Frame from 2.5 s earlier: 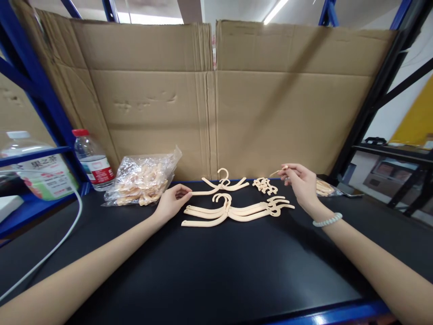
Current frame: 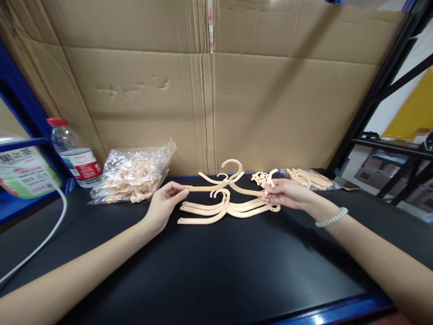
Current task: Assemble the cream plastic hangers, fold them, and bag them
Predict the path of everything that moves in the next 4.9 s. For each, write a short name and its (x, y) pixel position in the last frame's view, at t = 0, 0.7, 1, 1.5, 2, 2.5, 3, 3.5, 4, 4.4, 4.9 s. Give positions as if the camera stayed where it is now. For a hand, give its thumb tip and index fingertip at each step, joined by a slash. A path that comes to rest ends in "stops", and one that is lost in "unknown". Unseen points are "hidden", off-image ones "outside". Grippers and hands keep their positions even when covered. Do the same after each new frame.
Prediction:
cream plastic hanger: (225, 183) (226, 178) (226, 183) (231, 211) (232, 215) (229, 210) (226, 207) stops
cream hanger end piece: (269, 181) (271, 175) (273, 173) (283, 190) (284, 205) (280, 202) (276, 201) (276, 201) (275, 205) (286, 202) (285, 201)
left hand: (191, 192)/(184, 191) (195, 193)/(189, 192) (196, 199)/(192, 200) (191, 218)/(185, 219) (191, 222)/(188, 228) (189, 211)/(186, 217) (185, 210)/(182, 216) (196, 218)/(199, 216) (204, 225)/(215, 223) stops
right hand: (263, 190)/(269, 189) (264, 185)/(266, 183) (266, 180)/(266, 179) (288, 184)/(286, 184) (288, 204)/(289, 202) (283, 202)/(286, 200) (279, 200)/(283, 198) (277, 199)/(282, 198) (262, 195)/(264, 198) (249, 211)/(252, 215) (248, 213)/(243, 205)

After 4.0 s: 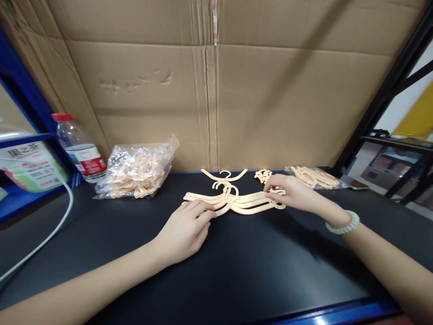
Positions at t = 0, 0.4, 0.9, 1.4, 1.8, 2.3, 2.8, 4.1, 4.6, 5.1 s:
cream hanger end piece: (279, 203) (291, 200) (290, 199) (290, 201) (289, 203) (292, 209) (288, 200) (286, 200) (283, 202) (280, 203)
left hand: (207, 222)/(217, 220) (207, 223)/(216, 218) (207, 223)/(217, 217) (207, 224)/(216, 218) (207, 224)/(216, 218) (207, 224)/(216, 218) (206, 224)/(215, 218) (204, 213)/(211, 213) (205, 215)/(213, 215) (202, 193)/(209, 191)
right hand: (266, 193)/(268, 195) (253, 208)/(255, 212) (252, 210)/(246, 203) (244, 212)/(237, 200) (239, 218)/(231, 203) (239, 221)/(228, 201) (244, 211)/(236, 199) (246, 208)/(239, 201) (253, 196)/(248, 194) (268, 177)/(266, 182)

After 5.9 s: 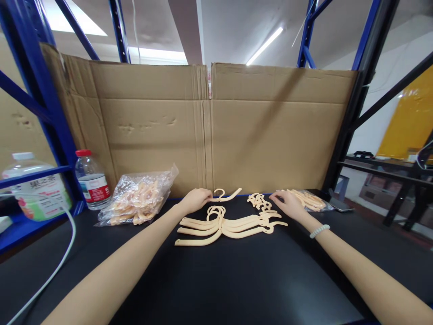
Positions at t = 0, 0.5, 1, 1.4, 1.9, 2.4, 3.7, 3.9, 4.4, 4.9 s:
cream plastic hanger: (221, 231) (221, 231) (221, 231) (221, 231) (221, 231) (221, 231) (221, 231) (221, 231) (221, 231) (221, 222)
cream plastic hanger: (219, 199) (221, 204) (216, 217) (208, 216) (205, 217) (207, 218) (217, 226) (219, 236) (226, 237) (222, 228)
cream hanger end piece: (267, 204) (268, 205) (274, 189) (255, 196) (251, 201) (253, 206) (270, 222) (272, 230) (273, 226) (274, 222)
left hand: (210, 199)/(210, 201) (208, 206)/(207, 207) (202, 233)/(204, 229) (200, 233)/(203, 226) (201, 230)/(200, 224) (202, 231)/(202, 225) (201, 238)/(203, 239) (203, 245)/(206, 248) (217, 279)/(225, 246) (213, 260)/(213, 228)
right hand: (272, 197)/(268, 200) (273, 206)/(268, 207) (274, 191)/(272, 192) (262, 190)/(259, 193) (249, 213)/(250, 205) (250, 214)/(254, 220) (273, 218)/(273, 216) (275, 226)/(277, 225) (254, 227)/(247, 213) (240, 233)/(234, 216)

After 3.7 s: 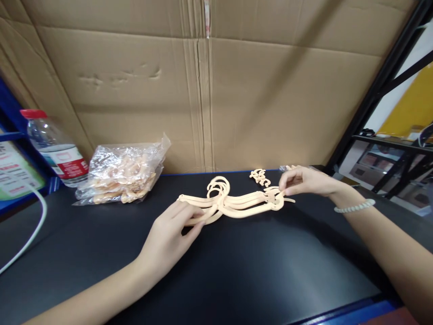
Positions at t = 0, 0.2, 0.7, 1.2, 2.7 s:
cream plastic hanger: (221, 210) (221, 210) (221, 210) (223, 200) (224, 194)
cream plastic hanger: (219, 205) (221, 215) (229, 216) (223, 205) (224, 199)
cream plastic hanger: (219, 204) (219, 204) (219, 204) (221, 196) (222, 190)
cream plastic hanger: (218, 199) (218, 199) (218, 199) (219, 191) (221, 185)
left hand: (201, 219)/(202, 219) (204, 225)/(207, 228) (221, 260)/(229, 227) (215, 240)/(213, 206) (210, 232)/(213, 209)
right hand: (283, 195)/(281, 192) (284, 203)/(285, 202) (261, 204)/(251, 190) (244, 210)/(237, 193) unknown

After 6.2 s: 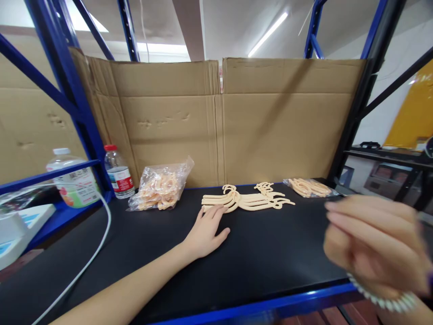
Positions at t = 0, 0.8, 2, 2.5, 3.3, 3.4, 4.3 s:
cream plastic hanger: (237, 205) (237, 205) (237, 205) (237, 205) (241, 203) (242, 202) (262, 192)
cream hanger end piece: (282, 203) (282, 203) (282, 203) (282, 203) (291, 203) (290, 198) hidden
cream hanger end piece: hidden (268, 187) (256, 183) (231, 218) (204, 203) stops
left hand: (227, 230)/(229, 211) (226, 228)/(229, 211) (235, 225)/(236, 215) (236, 218)/(233, 224) (217, 204)/(212, 214) (217, 204)/(212, 212) (220, 205)/(216, 208)

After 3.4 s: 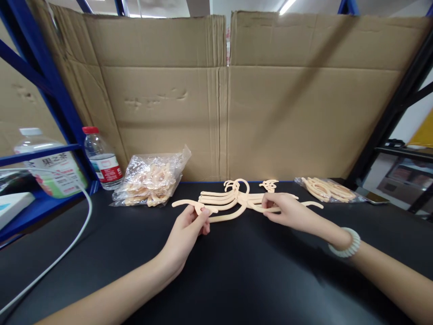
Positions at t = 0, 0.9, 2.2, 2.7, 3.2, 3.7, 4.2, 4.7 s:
cream plastic hanger: (245, 204) (272, 195) (270, 201) (267, 205) (270, 198) (272, 198) (268, 202) (263, 205)
cream hanger end piece: (309, 205) hidden hidden (321, 210) (327, 207) (326, 209) stops
left hand: (213, 208)/(206, 217) (215, 211)/(211, 214) (218, 212)/(212, 218) (213, 219)/(214, 218) (212, 206)/(212, 209) (213, 209)/(212, 212) (214, 214)/(212, 218) (215, 215)/(207, 218)
right hand: (268, 211)/(267, 212) (276, 201)/(280, 215) (274, 204)/(272, 213) (270, 209)/(267, 218) (274, 202)/(279, 216) (276, 201)/(281, 214) (274, 206)/(267, 212) (269, 211)/(262, 214)

